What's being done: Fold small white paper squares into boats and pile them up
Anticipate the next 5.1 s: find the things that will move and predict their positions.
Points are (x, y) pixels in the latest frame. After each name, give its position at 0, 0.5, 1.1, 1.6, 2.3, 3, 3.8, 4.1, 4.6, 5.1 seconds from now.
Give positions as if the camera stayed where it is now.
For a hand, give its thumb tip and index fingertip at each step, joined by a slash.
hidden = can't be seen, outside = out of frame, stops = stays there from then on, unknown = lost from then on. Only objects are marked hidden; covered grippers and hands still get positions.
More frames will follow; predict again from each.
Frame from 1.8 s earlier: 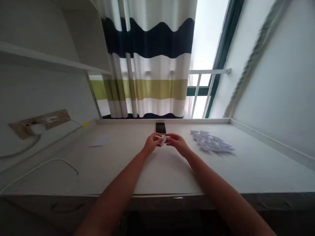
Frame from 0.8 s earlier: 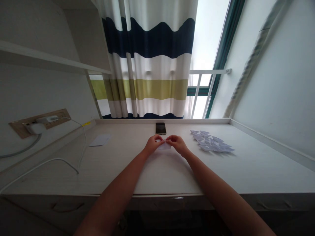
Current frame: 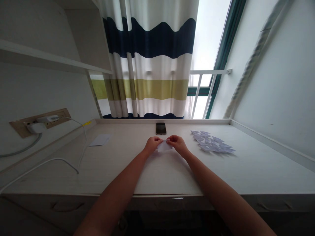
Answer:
left hand: (164, 140)/(163, 143) (162, 138)/(161, 140) (162, 138)/(162, 139) (163, 137)/(163, 139) (166, 144)/(166, 138) (165, 143)/(164, 137) (164, 142)/(162, 136) (166, 140)/(163, 138) (168, 141)/(165, 141) (168, 143)/(166, 142)

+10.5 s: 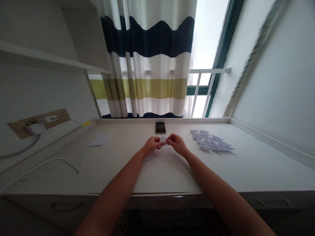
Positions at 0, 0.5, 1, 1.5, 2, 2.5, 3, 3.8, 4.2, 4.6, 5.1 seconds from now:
left hand: (166, 143)/(165, 144) (165, 140)/(164, 142) (164, 138)/(164, 140) (164, 138)/(161, 134) (164, 137)/(162, 137) (162, 137)/(162, 135) (162, 139)/(162, 135) (162, 138)/(162, 134) (162, 138)/(162, 135) (162, 138)/(162, 136) (164, 139)/(165, 137)
right hand: (166, 141)/(168, 142) (166, 138)/(168, 137) stops

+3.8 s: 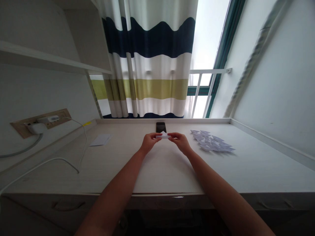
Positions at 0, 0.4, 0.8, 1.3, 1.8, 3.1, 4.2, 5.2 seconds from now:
small white folded paper: (164, 136) (165, 136) (165, 136) (165, 138) (166, 141) (167, 138) (167, 140) (170, 139)
left hand: (162, 138)/(162, 134) (162, 138)/(163, 135) (162, 138)/(163, 136) (165, 139)/(166, 137) (165, 139)/(166, 140) (165, 139)/(166, 136) (168, 141)/(167, 136) (171, 145)/(170, 139)

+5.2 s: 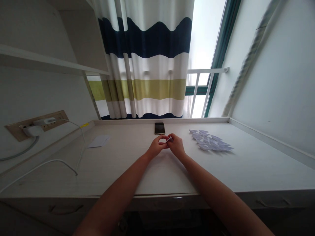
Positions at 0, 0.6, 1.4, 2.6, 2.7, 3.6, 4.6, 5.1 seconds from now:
left hand: (169, 145)/(169, 139) (170, 145)/(168, 137) (166, 138)/(167, 140) (163, 137)/(163, 137) (164, 138)/(162, 135) (165, 141)/(165, 141) stops

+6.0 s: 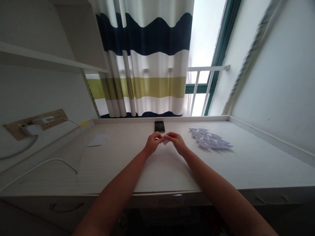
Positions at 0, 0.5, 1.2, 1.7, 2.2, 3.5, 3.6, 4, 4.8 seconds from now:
left hand: (166, 138)/(162, 141) (165, 137)/(163, 140) (163, 136)/(162, 136) (165, 140)/(163, 138) (165, 140)/(163, 137) (163, 138)/(161, 135) (163, 138)/(162, 135) stops

